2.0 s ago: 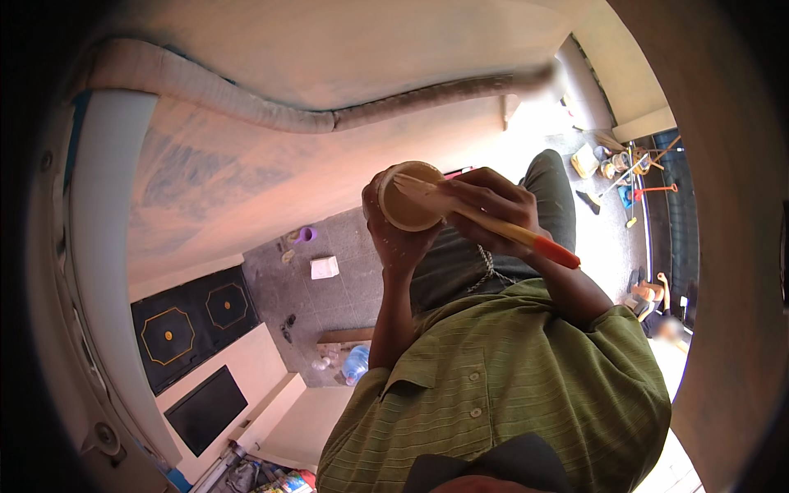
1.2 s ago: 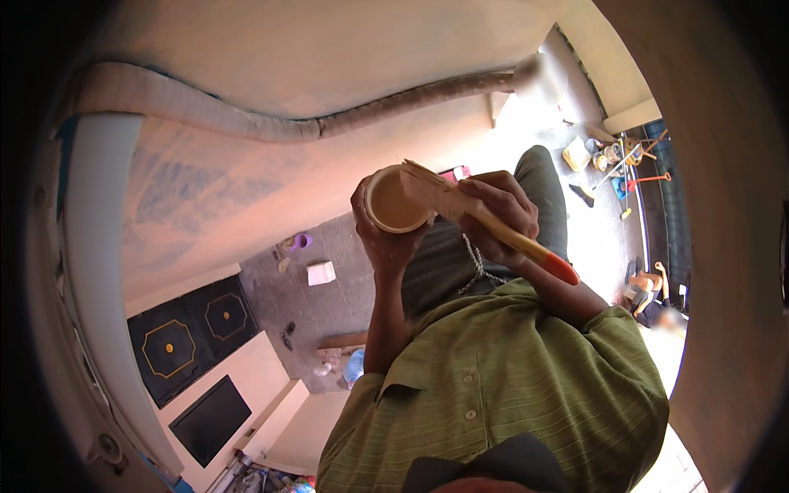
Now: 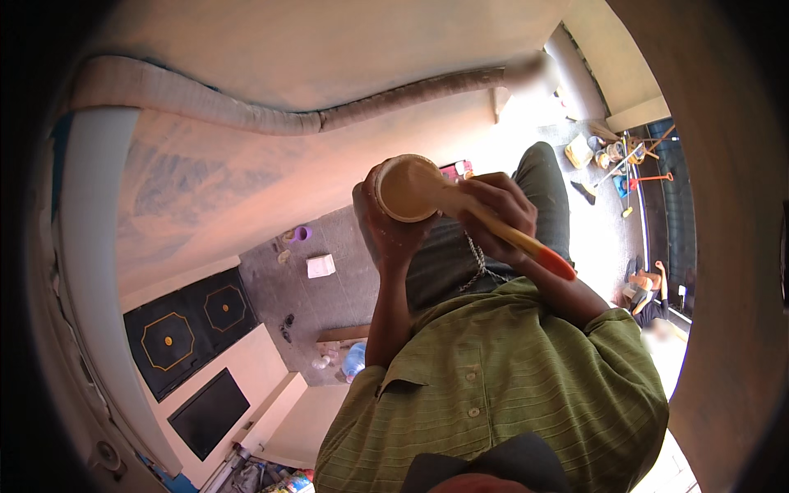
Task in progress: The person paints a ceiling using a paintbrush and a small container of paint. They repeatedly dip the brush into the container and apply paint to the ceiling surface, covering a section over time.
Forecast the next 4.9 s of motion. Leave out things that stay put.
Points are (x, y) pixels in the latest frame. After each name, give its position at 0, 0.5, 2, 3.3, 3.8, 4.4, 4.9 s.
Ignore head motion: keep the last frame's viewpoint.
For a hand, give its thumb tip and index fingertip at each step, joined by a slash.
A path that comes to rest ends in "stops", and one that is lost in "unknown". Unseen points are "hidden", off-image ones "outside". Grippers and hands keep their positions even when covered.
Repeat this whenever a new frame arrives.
small round paint container: (408, 189) (401, 189) (378, 186) (355, 216) (341, 245) (329, 257) (328, 252)
paintbrush with red-tipped yellow handle: (488, 219) (485, 221) (451, 193) (462, 84) (385, 105) (333, 123) (504, 88)
left hand: (441, 203)/(386, 167) (437, 202)/(380, 170) (411, 193)/(363, 169) (385, 218)/(335, 205) (370, 243)/(318, 236) (358, 252)/(309, 249) (359, 243)/(306, 237)
right hand: (459, 211)/(465, 184) (456, 217)/(462, 192) (433, 197)/(424, 167) (451, 79)/(456, 66) (373, 97)/(381, 79) (326, 120)/(327, 102) (494, 86)/(499, 82)

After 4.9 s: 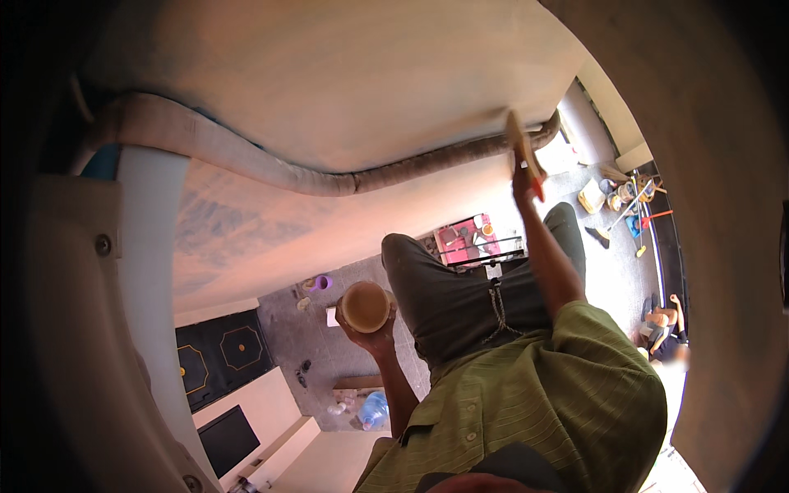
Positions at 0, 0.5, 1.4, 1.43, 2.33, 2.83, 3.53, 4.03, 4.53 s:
small round paint container: (366, 307) (365, 320) (361, 321) (362, 322) (359, 323) (360, 324) (350, 326) (355, 318) (356, 328)
paintbrush with red-tipped yellow handle: (525, 153) (355, 187) (362, 180) (356, 178) (360, 185) (344, 175) (359, 184) (503, 165) (360, 186)
left hand: (395, 300)/(346, 292) (391, 315)/(345, 310) (390, 317)/(343, 312) (390, 318)/(343, 313) (385, 319)/(340, 314) (389, 321)/(341, 315) (378, 320)/(330, 319) (383, 314)/(334, 310) (383, 323)/(336, 320)
right hand: (516, 152)/(520, 146) (345, 180)/(344, 163) (352, 178)/(351, 159) (342, 178)/(340, 158) (349, 185)/(344, 171) (335, 177)/(331, 161) (351, 184)/(351, 165) (492, 162)/(497, 150) (353, 187)/(349, 171)

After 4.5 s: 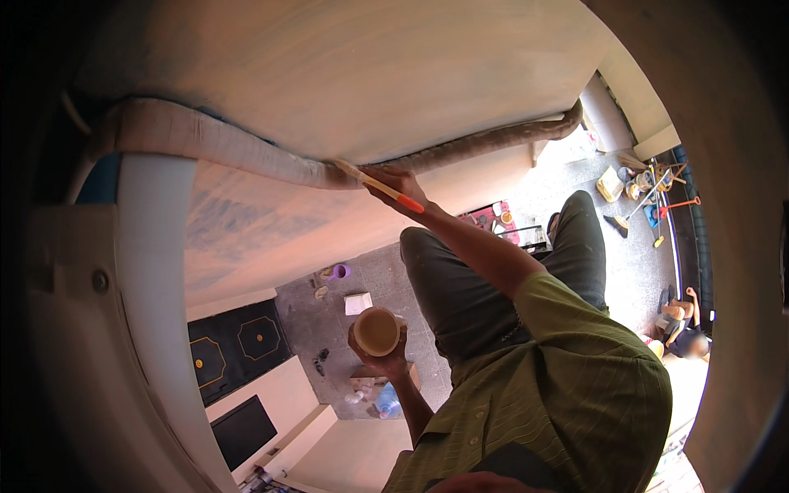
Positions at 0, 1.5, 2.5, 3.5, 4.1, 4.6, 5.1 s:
small round paint container: (377, 332) (381, 318) (386, 311) (386, 309) (386, 315) (381, 320) (388, 312)
paintbrush with red-tipped yellow handle: (376, 185) (461, 171) (451, 170) (465, 149) (551, 140) (424, 178) (569, 143)
left hand: (405, 326)/(357, 324) (410, 315)/(359, 309) (415, 309)/(364, 299) (413, 307)/(366, 298) (411, 313)/(367, 306) (405, 315)/(361, 312) (414, 311)/(370, 302)
right hand: (369, 185)/(364, 169) (447, 171)/(447, 155) (442, 169)/(433, 152) (453, 153)/(451, 137) (545, 132)/(553, 126) (413, 173)/(417, 158) (558, 134)/(557, 136)

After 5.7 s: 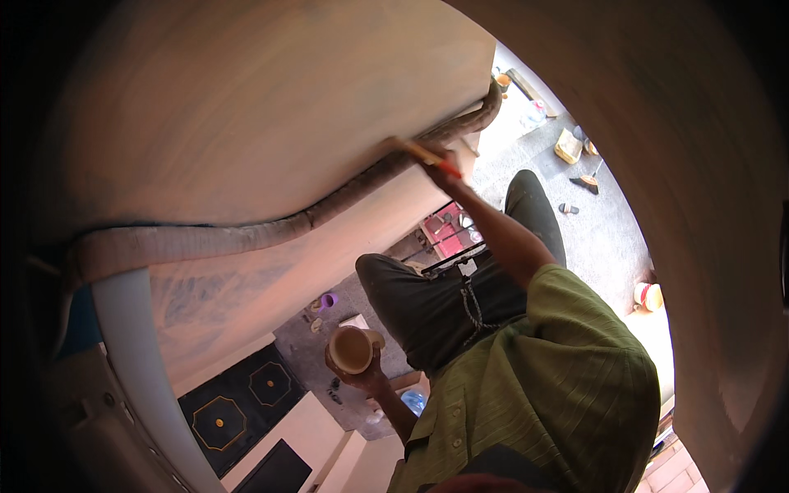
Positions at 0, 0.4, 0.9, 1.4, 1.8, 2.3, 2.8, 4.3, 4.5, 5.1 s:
paintbrush with red-tipped yellow handle: (425, 155) (480, 135) (370, 193) (503, 132) (435, 153) (500, 125) (502, 120) (421, 153) (463, 129) (422, 169)
right hand: (414, 155)/(415, 142) (468, 133)/(473, 128) (355, 196)/(355, 180) (492, 128)/(493, 123) (423, 157)/(427, 148) (486, 124)/(489, 118) (493, 115)/(496, 112) (408, 158)/(408, 142) (451, 134)/(454, 120) (409, 171)/(409, 157)

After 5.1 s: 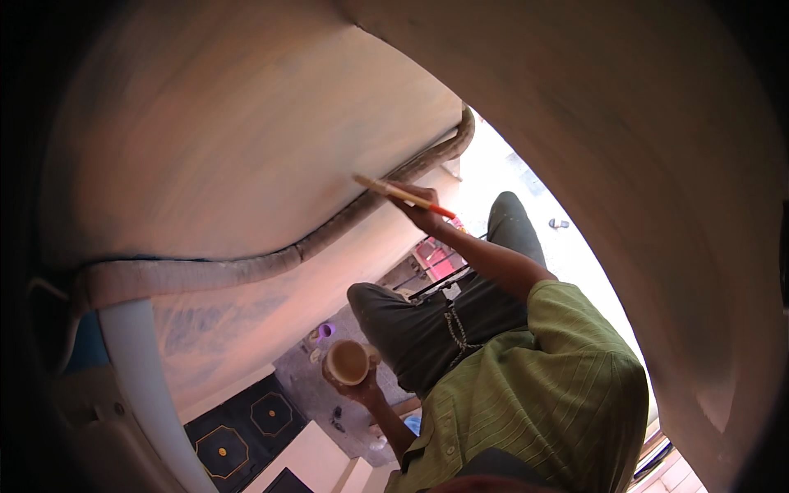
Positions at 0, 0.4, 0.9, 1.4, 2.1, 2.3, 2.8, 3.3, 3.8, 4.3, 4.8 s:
small round paint container: (349, 362) (348, 358) (352, 368) (345, 383) (348, 365) (348, 369) (344, 373) (345, 376) (345, 367) (347, 370) (347, 361)
paintbrush with red-tipped yellow handle: (403, 196) (436, 158) (383, 219) (318, 234) (477, 142) (444, 144) (311, 233) (211, 238) (384, 102) (224, 218) (378, 78)
left hand: (372, 356)/(330, 356) (373, 351)/(326, 352) (376, 360)/(330, 365) (365, 373)/(326, 380) (374, 357)/(329, 362) (371, 360)/(328, 366) (369, 363)/(323, 371) (369, 366)/(328, 375) (371, 359)/(325, 364) (371, 361)/(327, 368) (372, 353)/(329, 358)
right hand: (391, 198)/(391, 185) (429, 163)/(432, 153) (370, 223)/(371, 209) (305, 237)/(302, 222) (467, 137)/(471, 129) (432, 143)/(439, 132) (293, 239)/(292, 223) (198, 243)/(189, 226) (364, 106)/(368, 93) (204, 232)/(203, 213) (355, 81)/(361, 73)

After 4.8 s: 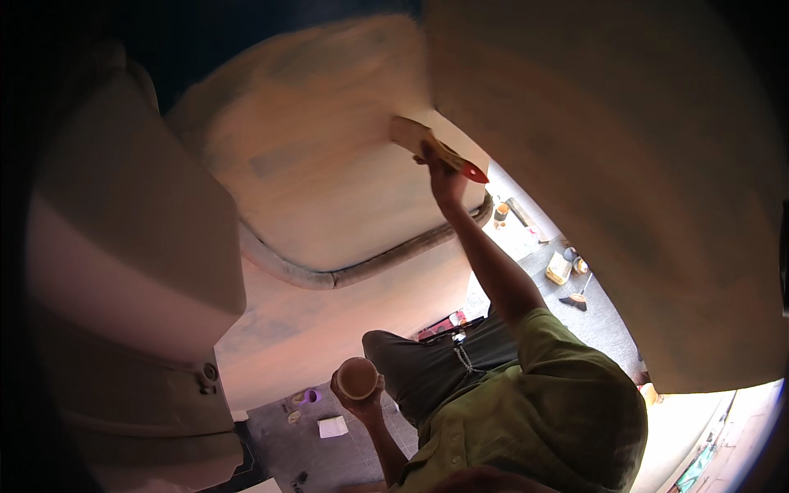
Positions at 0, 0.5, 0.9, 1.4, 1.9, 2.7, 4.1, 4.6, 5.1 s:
small round paint container: (357, 378) (365, 379) (359, 390) (359, 383) (344, 395) (345, 394) (349, 398) stops
paintbrush with red-tipped yellow handle: (439, 148) (353, 192) (353, 167) (351, 183) (394, 165) (400, 160) (257, 211) (386, 136) (280, 181)
left hand: (382, 377)/(341, 371) (389, 378)/(348, 371) (384, 387)/(343, 383) (385, 381)/(341, 376) (370, 390)/(327, 389) (370, 388)/(328, 386) (373, 394)/(330, 390) stops
right hand: (426, 145)/(427, 143) (334, 196)/(337, 187) (336, 172)/(337, 164) (339, 178)/(343, 159) (383, 164)/(391, 155) (386, 156)/(393, 143) (248, 209)/(248, 179) (365, 138)/(374, 122) (269, 173)/(267, 151)

